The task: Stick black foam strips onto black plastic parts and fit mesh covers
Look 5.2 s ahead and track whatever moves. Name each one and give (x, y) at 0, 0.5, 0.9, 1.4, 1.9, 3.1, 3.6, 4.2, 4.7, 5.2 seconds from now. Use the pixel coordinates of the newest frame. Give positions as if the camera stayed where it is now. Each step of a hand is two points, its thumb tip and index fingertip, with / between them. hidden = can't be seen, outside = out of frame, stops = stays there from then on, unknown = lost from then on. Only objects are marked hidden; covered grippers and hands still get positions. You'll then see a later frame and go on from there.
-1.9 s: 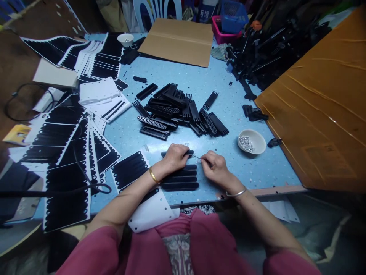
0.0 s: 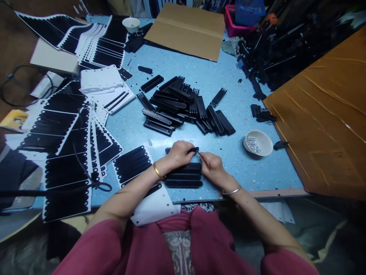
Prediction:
thin metal pick: (198, 153) (226, 151) stops
left hand: (193, 153)/(194, 152) (194, 151)/(194, 151) (194, 151)/(195, 151) (194, 152)/(194, 152) (174, 153)/(176, 154) stops
right hand: (201, 157)/(197, 159) (226, 154)/(229, 148) (202, 148)/(203, 154) (195, 147)/(199, 153) (194, 148)/(198, 152) (195, 149)/(198, 154) (195, 150)/(198, 154) (196, 150)/(198, 154) (196, 150)/(199, 155) (196, 149)/(201, 154)

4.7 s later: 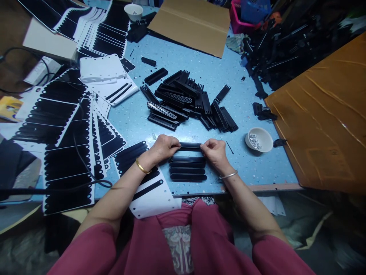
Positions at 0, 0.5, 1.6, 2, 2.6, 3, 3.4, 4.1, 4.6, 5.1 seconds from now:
black plastic part with mesh face: (188, 149) (188, 147) (186, 149) (189, 156) (193, 160) (189, 159) (194, 154) (190, 136) (186, 142) (190, 140)
black plastic part with mesh face: (189, 160) (189, 160) (189, 160) (189, 164) (191, 166) (187, 165) (193, 159) (192, 147) stops
black plastic part with mesh face: (188, 165) (188, 165) (188, 165) (188, 165) (188, 169) (185, 169) (192, 164) (187, 155) (187, 157) (189, 153)
black foam strip: (189, 145) (189, 145) (186, 146) (189, 155) (192, 158) (188, 157) (193, 152) hidden hidden hidden
left hand: (179, 147)/(180, 149) (178, 147)/(180, 149) (187, 144)/(183, 144) (186, 161)/(188, 148) (190, 188)/(188, 156) (176, 181)/(179, 152) (180, 150)/(176, 156) (183, 140)/(172, 144) (170, 163)/(175, 159) (173, 150)/(176, 153)
right hand: (201, 145)/(203, 149) (201, 144)/(205, 149) (186, 140)/(194, 144) (201, 153)/(199, 151) (195, 166)/(197, 150) (199, 184)/(202, 160) (208, 154)/(207, 160) (199, 137)/(209, 148) (198, 143)/(193, 140) (206, 169)/(211, 164)

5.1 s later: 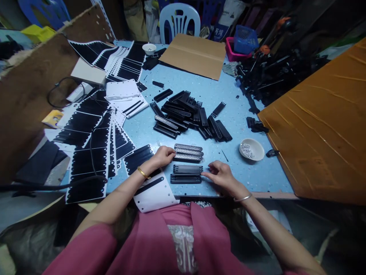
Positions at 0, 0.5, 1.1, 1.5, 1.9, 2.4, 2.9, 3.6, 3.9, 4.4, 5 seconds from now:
black plastic part with mesh face: (186, 180) (186, 180) (186, 180) (186, 179) (188, 167) (188, 168) (187, 173) (188, 176) stops
black foam strip: (149, 186) hidden hidden hidden hidden hidden hidden (149, 193) (149, 196) (149, 194) (178, 208)
black foam strip: hidden hidden hidden hidden hidden hidden hidden (144, 191) (145, 193) (146, 197) (148, 203)
white backing sheet with black strips: (148, 179) (148, 179) (148, 179) (148, 179) (148, 179) (148, 179) (148, 179) (150, 185) (152, 191) (154, 190) (157, 186)
left hand: (174, 155)/(177, 158) (175, 173)/(177, 168) (176, 159)/(173, 164) (172, 185)/(171, 183) (175, 165)/(174, 168) (178, 143)/(179, 137) (172, 156)/(174, 149) (133, 209)/(134, 204) (136, 212)/(136, 208) (137, 219)/(139, 209) (153, 218)/(152, 216)
right hand: (202, 172)/(208, 169) (201, 172)/(200, 166) (203, 163)/(204, 173) (200, 182)/(198, 175) (203, 171)/(202, 177) (207, 146)/(200, 146) (210, 149)/(203, 149) (153, 203)/(152, 198) (142, 205)/(142, 198) (141, 199)/(145, 202) (172, 216)/(168, 212)

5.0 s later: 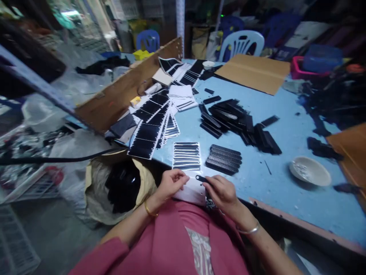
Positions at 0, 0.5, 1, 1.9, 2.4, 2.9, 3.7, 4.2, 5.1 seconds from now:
black foam strip: (209, 183) (218, 174) (222, 166) (216, 165) stops
left hand: (189, 178)/(186, 179) (214, 168)/(208, 174) (206, 162)/(209, 159) (209, 167)/(210, 163) stops
right hand: (205, 183)/(202, 179) (226, 180)/(222, 177) (240, 169)/(240, 169) (226, 171)/(223, 169) stops

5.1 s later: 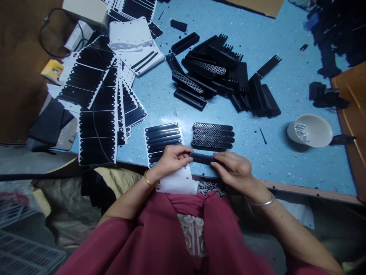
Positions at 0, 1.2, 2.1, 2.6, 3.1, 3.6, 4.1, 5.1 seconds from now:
black plastic part with mesh face: (202, 160) (203, 159) (204, 160) (210, 161) (210, 160) (209, 160) (207, 160) (205, 161)
black foam strip: (202, 157) (203, 157) (205, 158) (211, 159) (211, 158) (210, 157) (208, 158) (205, 159)
right hand: (214, 162)/(211, 159) (215, 161)/(211, 159) (218, 163)/(213, 159) (229, 167)/(233, 158) (223, 165)/(229, 157) (223, 158)/(225, 162) (218, 157)/(220, 157) (217, 152)/(220, 164)

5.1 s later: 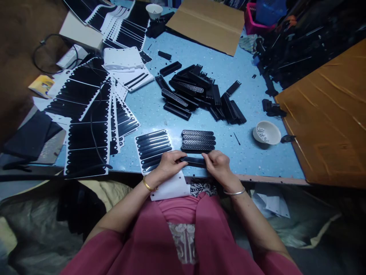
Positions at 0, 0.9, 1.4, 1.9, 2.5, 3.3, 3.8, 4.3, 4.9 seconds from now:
black foam strip: hidden (158, 170) (157, 171) (158, 173) (207, 157) (199, 169) (200, 166) (200, 168) (230, 187)
white backing sheet with black strips: (160, 165) (160, 165) (160, 170) (160, 174) (163, 168) (166, 167) stops
left hand: (186, 162)/(189, 158) (185, 156)/(188, 158) (148, 184)/(146, 182) (149, 187)/(147, 184) (148, 183)/(148, 179) (190, 169)/(186, 170) (189, 165)/(185, 165) (189, 169)/(187, 170) (226, 219)/(225, 218)
right hand: (203, 154)/(207, 164) (218, 157)/(213, 151) (165, 183)/(158, 179) (153, 183)/(152, 177) (215, 152)/(210, 152) (217, 169)/(209, 165) (220, 171)/(214, 165) (220, 168)/(215, 167) (234, 172)/(230, 168)

